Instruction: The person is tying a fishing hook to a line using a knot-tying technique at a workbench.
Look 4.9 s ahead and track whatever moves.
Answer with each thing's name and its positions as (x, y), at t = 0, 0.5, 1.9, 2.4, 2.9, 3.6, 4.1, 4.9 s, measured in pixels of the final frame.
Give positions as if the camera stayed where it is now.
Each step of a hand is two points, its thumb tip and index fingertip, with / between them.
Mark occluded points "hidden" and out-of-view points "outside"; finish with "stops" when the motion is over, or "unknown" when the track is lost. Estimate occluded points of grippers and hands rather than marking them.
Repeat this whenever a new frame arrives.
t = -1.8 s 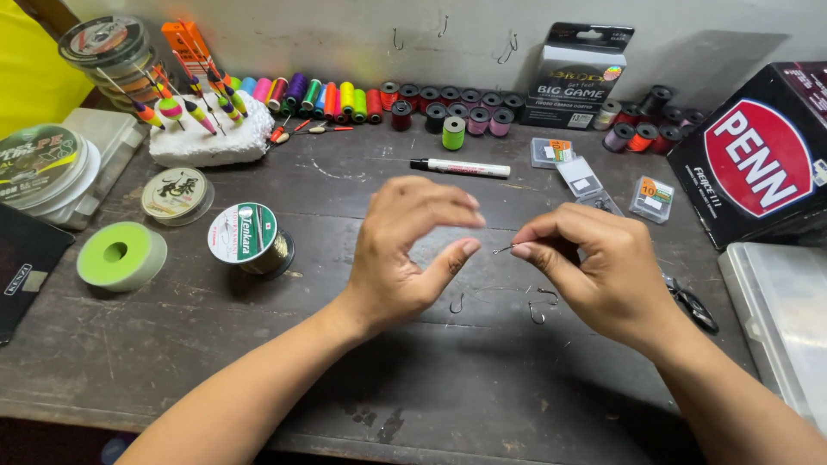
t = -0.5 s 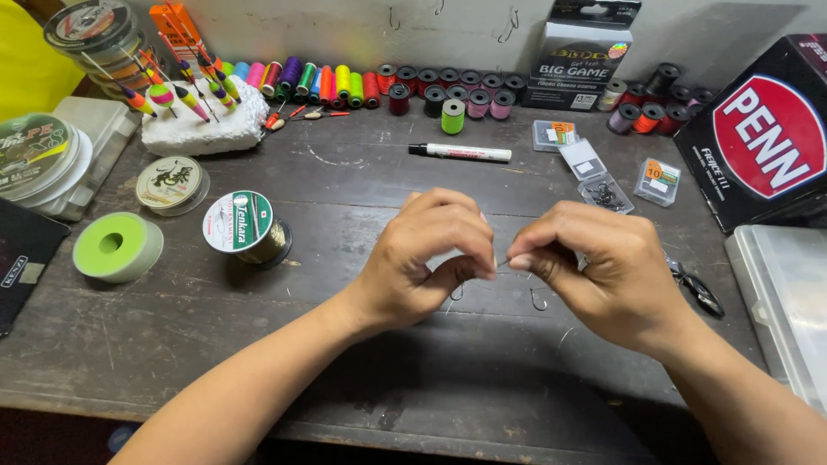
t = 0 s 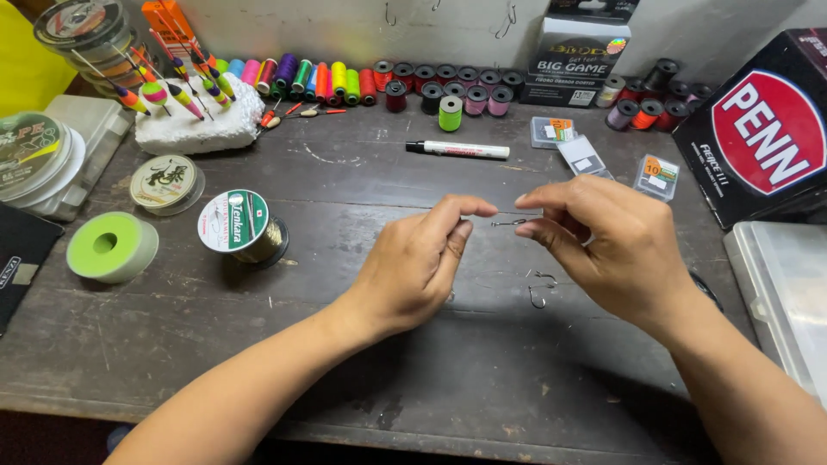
small metal fishing hook: (510, 222) (501, 227) (493, 219) (492, 232) (481, 234) (489, 239) (490, 237) (505, 214)
thin clear fishing line: (507, 212) (507, 214) (514, 212) (483, 233) (468, 237) (470, 241) (467, 237) (491, 209)
left hand: (468, 230)/(490, 216) (471, 218)/(417, 256) (478, 228)/(473, 224) (472, 230)/(429, 254) (462, 220)/(404, 258) (452, 221)/(405, 257) (455, 210)/(418, 252) (480, 231)/(486, 220)
right hand: (522, 223)/(526, 208) (536, 208)/(538, 213) (539, 208)/(540, 207) (500, 231)/(510, 228) (495, 234)/(503, 233) (504, 237)/(508, 238) (509, 229)/(508, 234) (512, 214)/(520, 221)

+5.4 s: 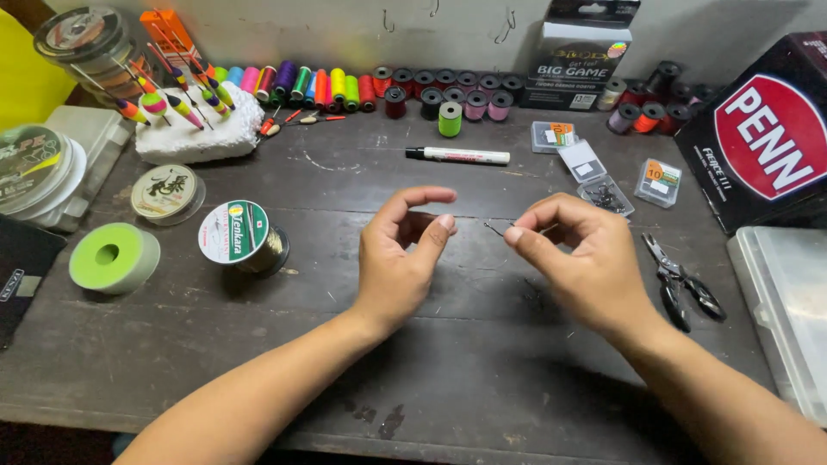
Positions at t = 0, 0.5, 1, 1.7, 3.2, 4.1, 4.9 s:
small metal fishing hook: (498, 230) (512, 247) (507, 223) (483, 246) (513, 277) (490, 242) (493, 244)
left hand: (450, 216)/(454, 196) (480, 235)/(484, 228) (471, 231)/(469, 225) (479, 233)/(483, 226) (502, 280)/(509, 275) (479, 240)/(486, 232) (487, 252)/(491, 240)
right hand: (514, 230)/(517, 233) (525, 245)/(519, 253) (512, 230)/(524, 232) (494, 243)/(501, 216) (518, 226)/(511, 242) (502, 245)/(501, 245) (505, 231)/(505, 226)

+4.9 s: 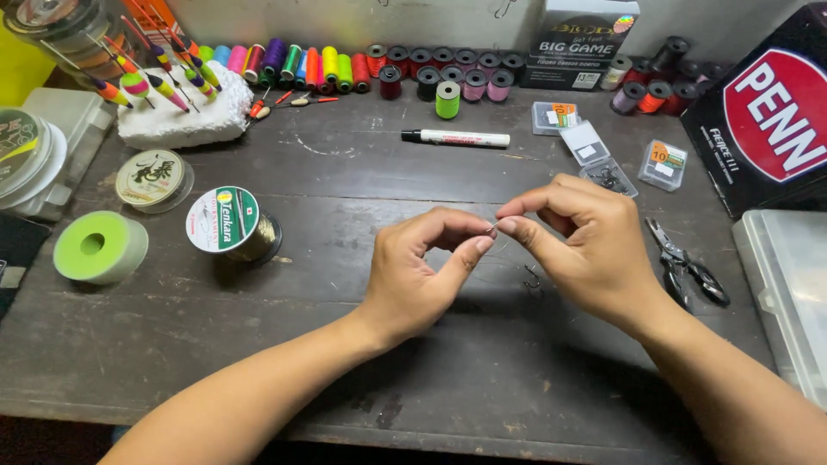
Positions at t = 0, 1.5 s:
small metal fishing hook: (492, 231) (476, 217)
left hand: (486, 240)/(491, 227) (465, 215)/(464, 218)
right hand: (505, 217)/(505, 213) (522, 203)/(522, 201)

